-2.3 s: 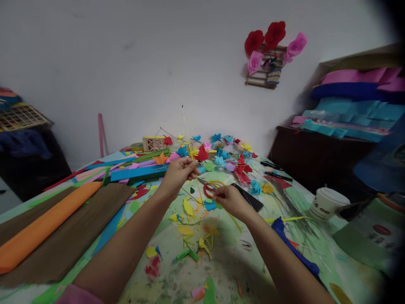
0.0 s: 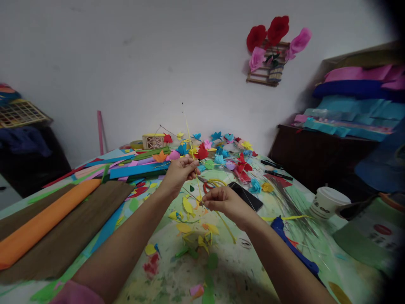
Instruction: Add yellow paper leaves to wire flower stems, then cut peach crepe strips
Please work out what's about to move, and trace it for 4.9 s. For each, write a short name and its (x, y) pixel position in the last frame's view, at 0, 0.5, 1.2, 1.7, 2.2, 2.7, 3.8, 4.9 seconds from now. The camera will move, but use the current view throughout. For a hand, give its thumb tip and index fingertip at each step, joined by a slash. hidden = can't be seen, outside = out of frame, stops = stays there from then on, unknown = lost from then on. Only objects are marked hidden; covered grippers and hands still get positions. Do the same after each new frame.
thin wire stem wrapped in yellow paper: (192, 157) (192, 157) (191, 151) (189, 149) (190, 150) (191, 148) (191, 153) (201, 164)
left hand: (202, 161)/(199, 169) (202, 159)/(199, 167) (203, 160)/(200, 166) (202, 159)/(199, 164) (201, 158)/(198, 166) (206, 163)/(201, 167) (203, 163)/(202, 167) (208, 169)/(211, 167)
right hand: (203, 206)/(201, 205) (207, 202)/(202, 202) (198, 204)/(203, 208) (201, 199)/(202, 205) (201, 197)/(200, 200) (206, 193)/(202, 198) (204, 192)/(203, 195) (208, 192)/(208, 194)

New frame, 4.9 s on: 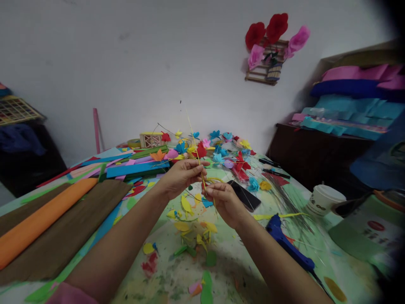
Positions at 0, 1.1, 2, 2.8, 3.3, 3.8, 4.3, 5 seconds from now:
left hand: (206, 167)/(210, 165) (206, 165)/(209, 163) (205, 164)/(207, 164) (208, 168)/(209, 168) (210, 169)/(210, 170) (212, 169)/(210, 170) (213, 171)/(206, 172) (211, 170)/(200, 174)
right hand: (207, 190)/(206, 192) (214, 178)/(210, 182) (205, 188)/(205, 177) (205, 187)/(208, 177) (201, 195)/(207, 176) (207, 187)/(213, 177) (208, 186)/(214, 176) (207, 188)/(210, 178)

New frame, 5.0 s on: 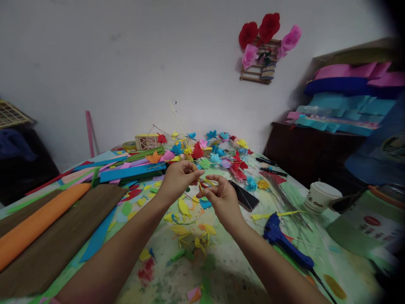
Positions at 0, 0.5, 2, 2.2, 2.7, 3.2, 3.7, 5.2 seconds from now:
thin wire stem wrapped in yellow paper: (192, 162) (192, 161) (201, 163) (201, 163) (196, 163) (197, 162) (192, 161) (227, 164)
left hand: (207, 171)/(196, 175) (206, 171)/(195, 176) (212, 176)/(207, 172) (213, 179)/(208, 175) (209, 178)/(201, 176) (209, 179)/(200, 177) (213, 179)/(208, 184) (223, 200)/(210, 205)
right hand: (203, 189)/(207, 179) (202, 190)/(206, 178) (207, 183)/(212, 174) (207, 182)/(211, 175) (205, 184)/(210, 176) (203, 187)/(208, 175) (208, 182)/(214, 172) (218, 173)/(218, 180)

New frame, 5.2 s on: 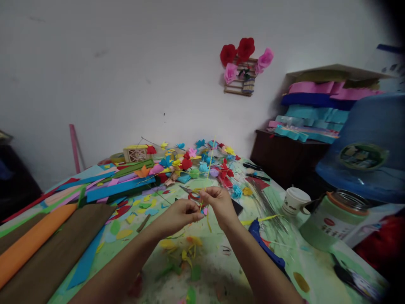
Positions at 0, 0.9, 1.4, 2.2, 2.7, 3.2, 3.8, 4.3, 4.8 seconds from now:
thin wire stem wrapped in yellow paper: (207, 182) (215, 181) (216, 183) (220, 181) (225, 178) (218, 182) (189, 177) (215, 178) (212, 179)
left hand: (204, 216)/(193, 221) (212, 211)/(201, 219) (209, 210)/(202, 221) (209, 209)/(204, 213) (205, 209)/(200, 214) (207, 211)/(202, 219) (189, 189)/(187, 192) (202, 215)/(196, 218) (203, 220)/(197, 222)
right hand: (199, 192)/(199, 197) (208, 185)/(207, 186) (212, 185)/(210, 180) (216, 182)/(215, 177) (215, 183)/(217, 178) (211, 187)/(209, 180) (209, 187)/(209, 187) (223, 175)/(219, 180) (215, 183)/(214, 185)

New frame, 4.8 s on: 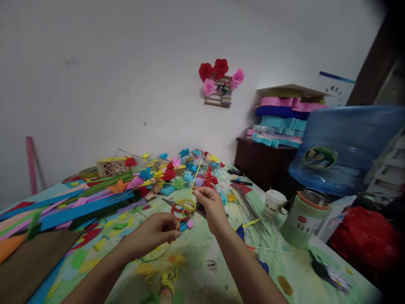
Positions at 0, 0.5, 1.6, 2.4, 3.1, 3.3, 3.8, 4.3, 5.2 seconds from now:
thin wire stem wrapped in yellow paper: (192, 187) (190, 204) (179, 201) (186, 197) (193, 192) (194, 208) (193, 200) (189, 200) (187, 202)
branch of multicolored paper flowers: (178, 182) (178, 182) (178, 182) (178, 182) (178, 182) (178, 182) (179, 176) (183, 160) (167, 118)
left hand: (183, 233)/(176, 237) (177, 211)/(177, 214) (166, 208)/(169, 208) (163, 198)/(167, 197) (157, 195)/(157, 192) (167, 189)/(169, 185) (183, 184)/(182, 180) (183, 167)/(182, 168) (165, 123)/(163, 123)
right hand: (194, 192)/(194, 194) (178, 203)/(174, 205) (166, 217)/(162, 204) (170, 211)/(168, 204) (181, 202)/(184, 213) (185, 217)/(183, 218) (191, 230)/(193, 214) (189, 219)/(189, 208) (190, 194)/(188, 189)

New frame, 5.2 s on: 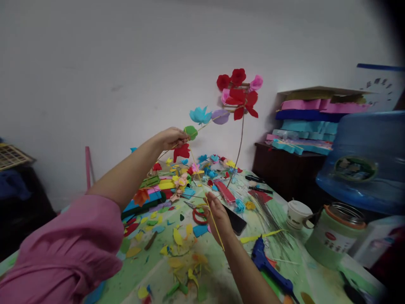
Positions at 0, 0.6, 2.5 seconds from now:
thin wire stem wrapped in yellow paper: (209, 209) (201, 205) (191, 206)
branch of multicolored paper flowers: (191, 133) (187, 150) hidden
left hand: (190, 138)/(188, 138) (185, 148)/(186, 151) unknown
right hand: (212, 202)/(210, 197) (220, 252)/(216, 250) (220, 264)/(212, 278)

